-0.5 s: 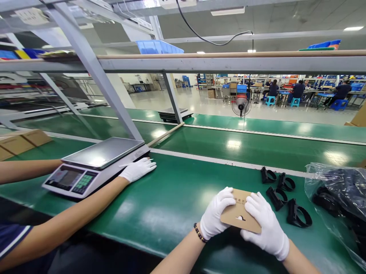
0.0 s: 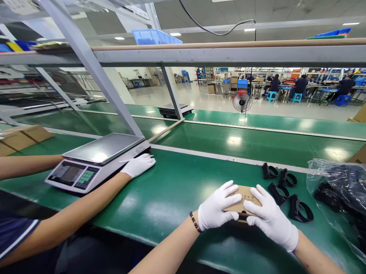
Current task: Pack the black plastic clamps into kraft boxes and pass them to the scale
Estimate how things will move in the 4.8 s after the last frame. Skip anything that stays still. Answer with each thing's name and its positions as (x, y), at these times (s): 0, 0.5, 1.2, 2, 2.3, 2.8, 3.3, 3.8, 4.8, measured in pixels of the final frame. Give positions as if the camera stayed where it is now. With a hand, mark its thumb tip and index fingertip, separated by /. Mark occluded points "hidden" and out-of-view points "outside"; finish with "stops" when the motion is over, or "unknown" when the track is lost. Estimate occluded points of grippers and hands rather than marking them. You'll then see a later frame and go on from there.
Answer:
kraft cardboard box: (241, 204) (240, 196) (244, 187) (239, 176) (94, 145) stops
kraft cardboard box: (360, 157) (360, 157) (360, 157) (360, 157) (360, 157) (360, 157) (309, 138) (270, 138) (231, 204)
black plastic ring clamp: (278, 193) (278, 193) (278, 193) (278, 193) (277, 187) (244, 190) (246, 188) (249, 187) (234, 215)
left hand: (237, 218)/(242, 197) (227, 199)/(234, 187) (233, 201)/(224, 182) (231, 193)/(235, 186) (206, 172)/(208, 164) (260, 162)/(261, 156) (291, 152)/(288, 149) (244, 153)/(242, 154) (217, 215)/(215, 193)
right hand: (251, 219)/(247, 205) (254, 216)/(243, 204) (245, 216)/(241, 208) (255, 195)/(250, 183) (273, 196)/(271, 190) (241, 203)/(242, 199) (240, 192)/(238, 194) (248, 199)/(247, 195) (242, 219)/(231, 212)

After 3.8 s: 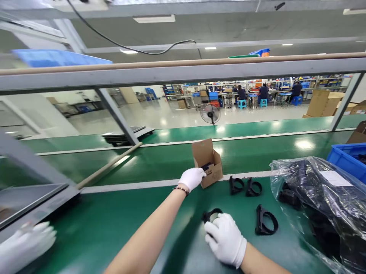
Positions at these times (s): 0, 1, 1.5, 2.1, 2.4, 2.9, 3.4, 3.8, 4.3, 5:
kraft cardboard box: (208, 164) outside outside outside outside outside outside outside (89, 240) hidden
black plastic ring clamp: (212, 217) outside hidden hidden hidden hidden hidden hidden hidden hidden
black plastic ring clamp: (236, 185) (236, 185) (236, 185) (236, 185) (236, 185) (236, 185) (236, 185) (236, 185) (236, 185) (222, 209)
left hand: (206, 175)/(204, 177) outside/(159, 248) outside/(172, 256) outside/(179, 269) outside/(177, 254) outside/(169, 246) outside/(175, 244) (176, 265)/(178, 238) (158, 217)/(163, 200) (208, 204)/(209, 194)
right hand: (209, 236)/(208, 231) outside (202, 271)/(204, 238) outside/(197, 269) outside outside outside (193, 262)/(192, 236) (220, 215)/(216, 201) (206, 227)/(214, 220)

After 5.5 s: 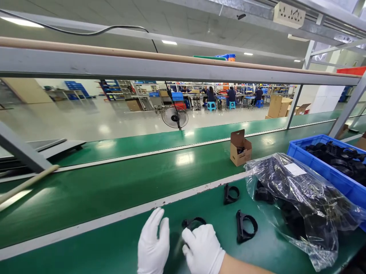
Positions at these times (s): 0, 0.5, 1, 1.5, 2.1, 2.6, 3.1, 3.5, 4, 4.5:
kraft cardboard box: (240, 149) (235, 148) (207, 169) outside outside outside outside outside outside outside
black plastic ring clamp: (193, 225) (192, 229) (191, 232) outside outside hidden hidden hidden hidden hidden
left hand: (166, 219)/(164, 208) (232, 164)/(228, 159) (202, 177)/(198, 176) outside outside outside outside outside outside outside
right hand: (187, 251)/(184, 237) (182, 247)/(183, 236) (186, 253)/(185, 238) outside outside outside/(185, 271) outside outside outside outside

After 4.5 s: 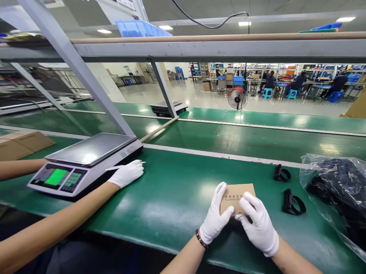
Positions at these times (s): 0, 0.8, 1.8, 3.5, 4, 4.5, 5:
kraft cardboard box: (238, 201) outside stops
black plastic ring clamp: (293, 203) (293, 203) hidden (250, 173) (249, 173) (248, 172) (245, 178)
left hand: (229, 206)/(223, 186) (199, 176)/(203, 171) (243, 181)/(243, 177) unknown

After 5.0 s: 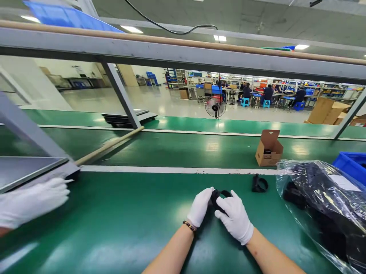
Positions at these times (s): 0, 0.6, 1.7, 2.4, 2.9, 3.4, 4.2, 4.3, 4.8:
kraft cardboard box: (269, 149) (257, 147) (205, 214) (210, 219) (210, 226) (209, 223) (211, 223) (206, 219) (116, 202)
black plastic ring clamp: (220, 200) (223, 205) (200, 226) hidden hidden hidden hidden hidden hidden
left hand: (212, 187)/(215, 190) (255, 159)/(252, 150) (171, 252)/(170, 215) (196, 228)/(189, 206) (200, 251)/(201, 220) (194, 233)/(187, 209) (194, 230)/(195, 208) (206, 233)/(212, 213) (169, 206)/(179, 199)
right hand: (219, 211)/(216, 200) (217, 208)/(218, 204) (185, 246)/(184, 238) (216, 222)/(224, 197) (212, 257)/(213, 226) (214, 256)/(207, 255) (228, 223)/(229, 204) (228, 222)/(225, 207) (215, 232)/(210, 225)

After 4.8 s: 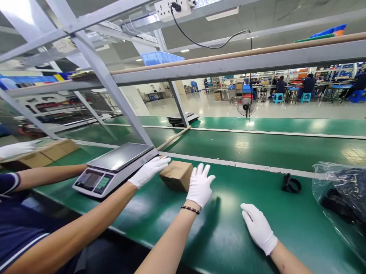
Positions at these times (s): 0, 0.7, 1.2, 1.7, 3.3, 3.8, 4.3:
kraft cardboard box: (177, 175) (115, 150) stops
black plastic ring clamp: (291, 184) (280, 178) (265, 185) stops
left hand: (211, 183)/(217, 180) (254, 191)/(253, 185) (255, 187)/(257, 186) (254, 185)/(256, 185) (257, 196)/(256, 199) (262, 198)/(263, 197) (257, 195)/(260, 196)
right hand: (244, 212)/(240, 206) (274, 184)/(274, 181) (275, 183)/(276, 177) (340, 189)/(343, 183) unknown

